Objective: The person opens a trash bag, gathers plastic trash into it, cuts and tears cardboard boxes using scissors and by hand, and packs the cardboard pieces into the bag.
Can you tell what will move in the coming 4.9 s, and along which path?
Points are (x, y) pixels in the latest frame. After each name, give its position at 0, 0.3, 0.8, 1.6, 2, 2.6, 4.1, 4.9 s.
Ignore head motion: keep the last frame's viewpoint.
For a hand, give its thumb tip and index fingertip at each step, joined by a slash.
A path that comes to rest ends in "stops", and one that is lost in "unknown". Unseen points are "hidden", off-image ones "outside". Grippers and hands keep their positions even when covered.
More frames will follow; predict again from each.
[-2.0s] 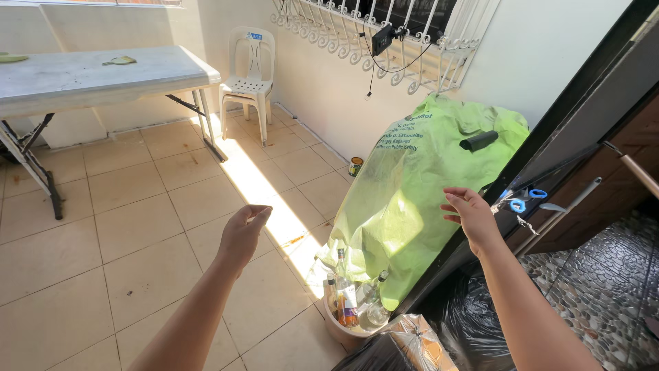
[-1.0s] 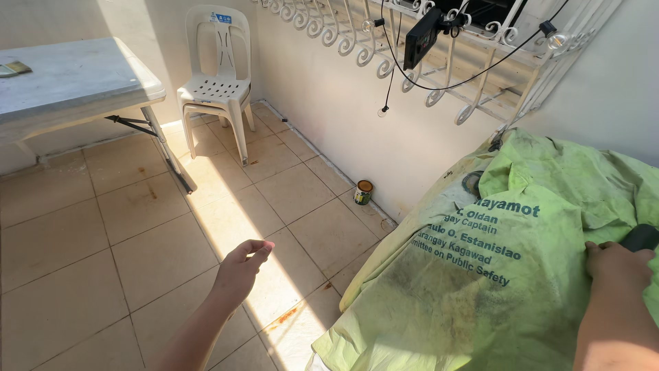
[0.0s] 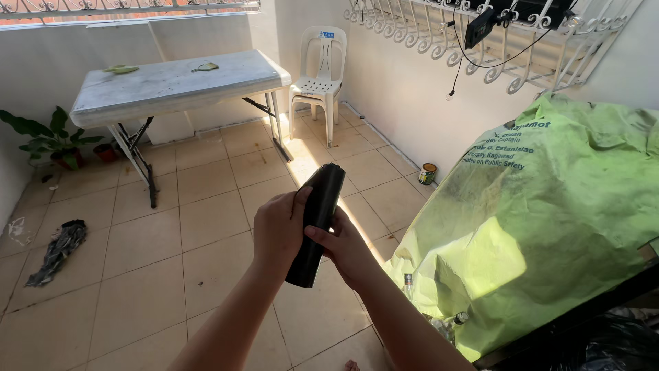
roll of black trash bags: (316, 225) (311, 310) (336, 337) (446, 355) (458, 348) outside outside outside
black trash bag: hidden (261, 299) outside outside outside outside outside outside
left hand: (306, 188)/(307, 201) (246, 226)/(269, 241) (62, 369)/(105, 363) outside outside outside outside outside
right hand: (312, 232)/(313, 213) (317, 280)/(284, 279) (337, 330)/(317, 340) outside/(472, 338) (473, 366)/(458, 346) outside outside outside

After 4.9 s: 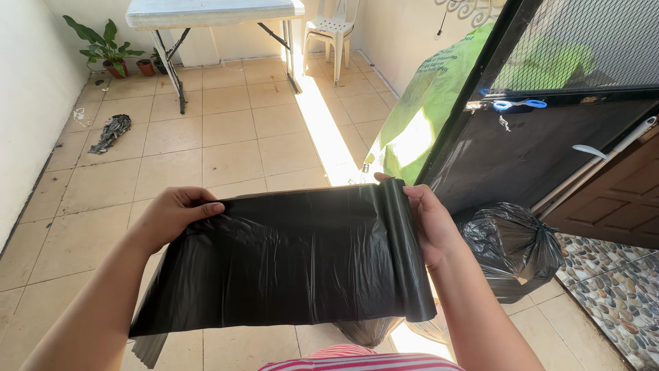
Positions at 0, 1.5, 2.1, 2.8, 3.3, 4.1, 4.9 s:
roll of black trash bags: (406, 249) (391, 281) (379, 236) (380, 195) (402, 101) (524, 86) (429, 27)
black trash bag: (273, 263) (281, 275) (195, 260) (323, 173) (342, 160) (409, 113) (437, 139)
left hand: (220, 206)/(219, 212) (279, 220)/(278, 217) (338, 211)/(315, 211) (326, 138)/(316, 149) (376, 87)/(367, 109) (427, 79)/(425, 80) (363, 154)/(366, 156)
right hand: (404, 192)/(376, 180) (384, 222)/(376, 228) (363, 185)/(364, 187) (404, 150)/(401, 153) (388, 88)/(402, 94) (500, 108)/(510, 93) (553, 148)/(554, 136)

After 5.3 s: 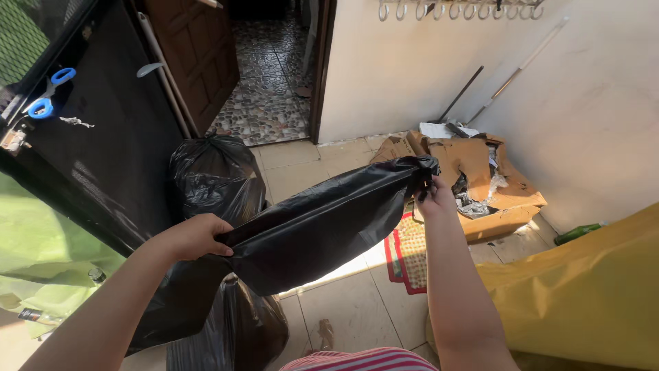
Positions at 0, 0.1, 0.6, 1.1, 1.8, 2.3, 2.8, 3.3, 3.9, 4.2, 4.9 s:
black trash bag: (314, 229) (342, 243) (395, 268) (486, 179) (484, 114) (494, 137) (488, 159) (503, 138) (488, 145) (489, 134) (474, 144)
left hand: (234, 250)/(239, 242) (264, 251)/(261, 247) (415, 220)/(411, 224) (461, 146)/(466, 154) (456, 91)/(453, 94) (481, 127)/(476, 143) (484, 115)/(483, 119) (513, 114)/(520, 121) (467, 110)/(466, 120) (492, 104)/(491, 94) (462, 116)/(462, 114)
right hand: (433, 175)/(429, 171) (472, 204)/(468, 200) (500, 233)/(511, 232) (539, 165)/(532, 168) (525, 148)/(528, 150) (525, 130)/(530, 124) (550, 188)/(549, 191) (524, 120)/(522, 120) (564, 167)/(560, 167) (537, 146)/(529, 151) (501, 165)/(505, 162)

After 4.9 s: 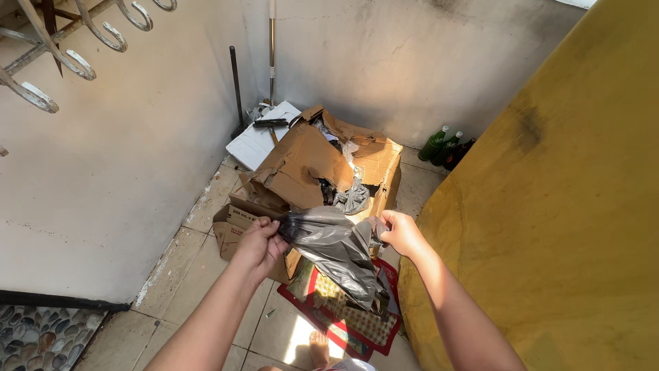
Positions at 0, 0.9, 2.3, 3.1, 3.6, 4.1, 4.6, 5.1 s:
black trash bag: (332, 247) (282, 229) (260, 234) (251, 212) (337, 65) (284, 124) (244, 218) (239, 219)
left hand: (275, 220)/(272, 218) (232, 144)/(244, 161) (180, 194)/(205, 188) (201, 113)/(201, 98) (203, 154)/(226, 146) (171, 74)/(152, 50) (189, 146)/(206, 121) (158, 190)/(176, 173)
right hand: (383, 236)/(385, 230) (375, 261)/(370, 256) (330, 328)/(315, 310) (344, 200)/(355, 193) (368, 245)/(370, 248) (383, 176)/(407, 166) (345, 219)/(356, 205) (317, 297)/(328, 299)

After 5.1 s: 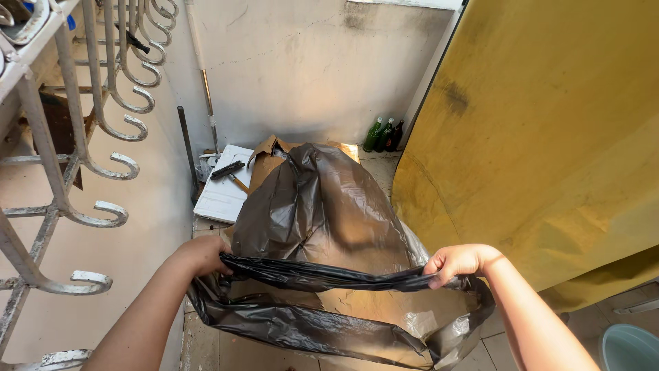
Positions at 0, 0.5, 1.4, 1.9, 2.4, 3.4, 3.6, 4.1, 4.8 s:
black trash bag: (329, 263) (309, 303) (232, 367) (227, 316) (225, 312) (268, 297) (257, 293) (220, 254) (280, 219)
small cardboard sauce box: (307, 281) (307, 281) (307, 281) (280, 278) (292, 274) (333, 262) (319, 273) (314, 267) (346, 274)
left hand: (236, 276)/(238, 252) (219, 263)/(228, 264) outside (199, 323)/(170, 307) (182, 330)/(154, 310) (243, 255)/(237, 247) (265, 240)/(258, 221) (280, 254)/(280, 235) (267, 307)/(222, 287)
right hand: (433, 289)/(437, 287) (399, 246)/(387, 253) (320, 290)/(326, 276) (306, 278)/(307, 245) (311, 267)/(311, 256) (356, 237)/(355, 228) (339, 249)/(333, 241) (330, 244)/(328, 236) (352, 232)/(350, 229)

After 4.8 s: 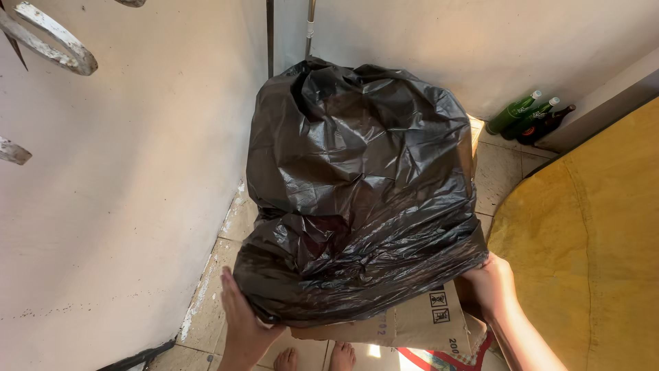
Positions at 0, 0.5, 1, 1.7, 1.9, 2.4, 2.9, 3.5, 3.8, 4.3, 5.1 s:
black trash bag: (355, 196) (412, 209) (386, 248) (286, 288) (280, 282) (305, 284) (366, 254) (376, 221) (369, 221) (380, 225) (350, 200)
small cardboard sauce box: (417, 319) (433, 305) (370, 305) (288, 304) (285, 304) (310, 302) (355, 272) (375, 260) (370, 260) (367, 230) (358, 187)
flat torn cardboard piece: (412, 240) (412, 240) (412, 240) (412, 240) (412, 240) (412, 240) (412, 240) (414, 251) (414, 251) (449, 204) hidden
left hand: (288, 314)/(235, 267) (302, 309)/(298, 298) (405, 278)/(401, 277) (239, 274)/(239, 291) (220, 279)/(217, 295) (286, 281)/(278, 297) (328, 262)/(337, 245) (356, 201)/(349, 179) (347, 196)/(342, 175) (356, 205)/(346, 171) (324, 170)/(283, 130)
right hand: (456, 264)/(454, 255) (472, 286)/(472, 285) (393, 302)/(397, 304) (316, 305)/(340, 281) (336, 292)/(354, 257) (331, 278)/(330, 265) (396, 208)/(394, 199) (403, 271)/(402, 278) (407, 272)/(412, 283) (465, 252)/(463, 247) (378, 215)/(392, 190)

